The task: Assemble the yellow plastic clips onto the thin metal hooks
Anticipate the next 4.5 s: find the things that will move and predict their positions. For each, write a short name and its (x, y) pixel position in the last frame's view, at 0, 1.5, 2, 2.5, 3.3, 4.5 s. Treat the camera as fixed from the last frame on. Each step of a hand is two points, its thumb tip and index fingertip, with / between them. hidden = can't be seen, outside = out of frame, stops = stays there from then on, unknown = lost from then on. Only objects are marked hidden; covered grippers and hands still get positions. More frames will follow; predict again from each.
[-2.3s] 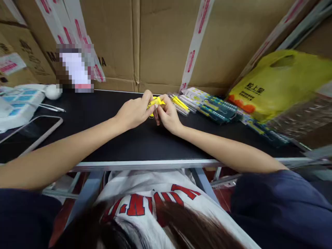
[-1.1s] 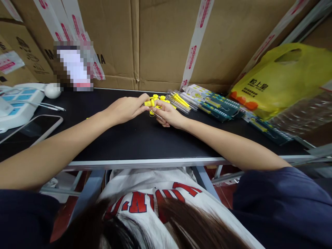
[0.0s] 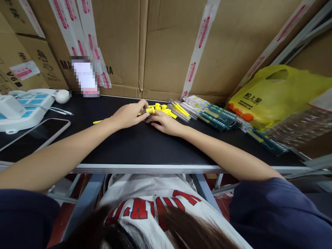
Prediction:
thin yellow-handled metal hook tool: (103, 122) (103, 122) (103, 122) (103, 122) (138, 120) (132, 114)
clear plastic tube with yellow insert: hidden hidden hidden hidden (150, 121) (147, 113)
left hand: (148, 114)/(147, 109) (150, 121)/(151, 115) (149, 120)/(150, 115) (152, 119)/(150, 113) (140, 121)/(137, 120) (133, 114)/(131, 114)
right hand: (151, 124)/(146, 124) (155, 120)/(158, 114) (158, 119)/(156, 116) (154, 124)/(155, 121) (153, 125)/(154, 121) (158, 117)/(161, 117)

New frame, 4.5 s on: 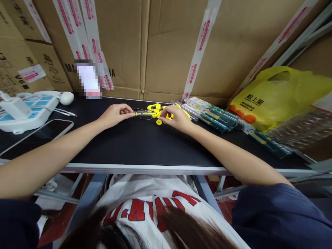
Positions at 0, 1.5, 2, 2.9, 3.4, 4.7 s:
clear plastic tube with yellow insert: (148, 114) (149, 115) (152, 114) (156, 111) (157, 110) (182, 105)
left hand: (135, 116)/(133, 115) (138, 117)/(135, 117) (139, 119)/(141, 117) (140, 119)/(142, 119) (141, 118)/(144, 116) (143, 120)/(142, 120)
right hand: (159, 118)/(162, 118) (160, 112)/(158, 111) (157, 113)/(159, 111) (160, 107)/(161, 107) (161, 107)/(162, 106) (183, 107)/(182, 105)

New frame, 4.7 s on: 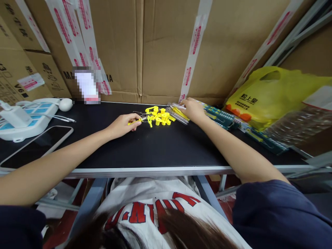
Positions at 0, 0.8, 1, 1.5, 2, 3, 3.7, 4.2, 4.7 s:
thin yellow-handled metal hook tool: (136, 122) (146, 119) (144, 120) (144, 121) (144, 121) (143, 122) (144, 124) stops
small yellow plastic clip: (150, 122) (156, 118) (154, 118) (153, 118) (154, 119) (153, 119) (152, 119) (153, 125) (153, 124)
left hand: (142, 123)/(141, 124) (151, 120)/(151, 123) (150, 120)/(150, 122) (150, 119)/(149, 124) (152, 122)/(150, 125) (150, 124)/(147, 120) (151, 124)/(148, 124) (148, 128)/(149, 129) (153, 125)/(150, 128)
right hand: (180, 109)/(180, 106) (154, 119)/(156, 120) (155, 120)/(155, 117) (156, 120)/(155, 123) (155, 120)/(156, 124) (154, 123)/(156, 127) (154, 124)/(156, 127) (152, 127)/(156, 134) (152, 126)/(155, 131)

